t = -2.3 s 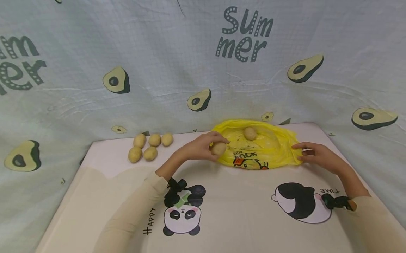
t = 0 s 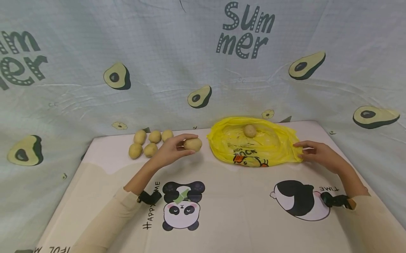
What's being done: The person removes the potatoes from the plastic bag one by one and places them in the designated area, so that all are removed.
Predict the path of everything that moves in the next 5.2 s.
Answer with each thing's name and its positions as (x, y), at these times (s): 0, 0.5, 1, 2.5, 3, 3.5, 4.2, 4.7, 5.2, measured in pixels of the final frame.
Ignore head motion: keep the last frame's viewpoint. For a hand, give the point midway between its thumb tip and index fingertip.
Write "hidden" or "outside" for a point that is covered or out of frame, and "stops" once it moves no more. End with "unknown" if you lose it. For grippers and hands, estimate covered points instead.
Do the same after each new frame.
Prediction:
yellow potato: (193, 144) (187, 144) (180, 145) (163, 143) (162, 142) (163, 144) (164, 145) stops
left hand: (193, 145) (187, 144) (181, 146) (162, 143) (161, 144) (163, 145) (165, 146) stops

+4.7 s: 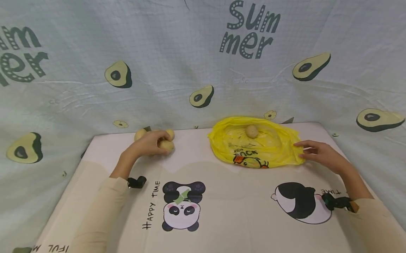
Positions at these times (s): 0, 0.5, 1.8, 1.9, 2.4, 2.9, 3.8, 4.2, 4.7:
left hand: (167, 147) (165, 148) (176, 138) (180, 137) (197, 135) (218, 134) (244, 134) (250, 133) (255, 132)

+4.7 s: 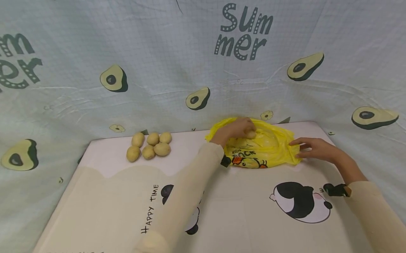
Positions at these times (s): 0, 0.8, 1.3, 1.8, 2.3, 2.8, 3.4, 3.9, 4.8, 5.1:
yellow potato: (250, 133) (252, 134) (251, 136) (251, 139) (239, 138) (226, 141) (207, 145) (198, 147) (183, 155) (174, 156)
left hand: (252, 133) (252, 135) (253, 137) (252, 142) (241, 141) (228, 143) (210, 147) (201, 149) (186, 156) (177, 158)

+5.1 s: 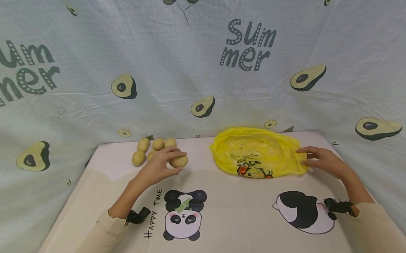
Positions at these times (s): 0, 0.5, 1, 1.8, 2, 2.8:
yellow potato: (179, 161) (163, 165) (150, 167) (143, 167) (141, 169) hidden
left hand: (181, 163) (166, 166) (153, 168) (147, 169) (145, 170) unknown

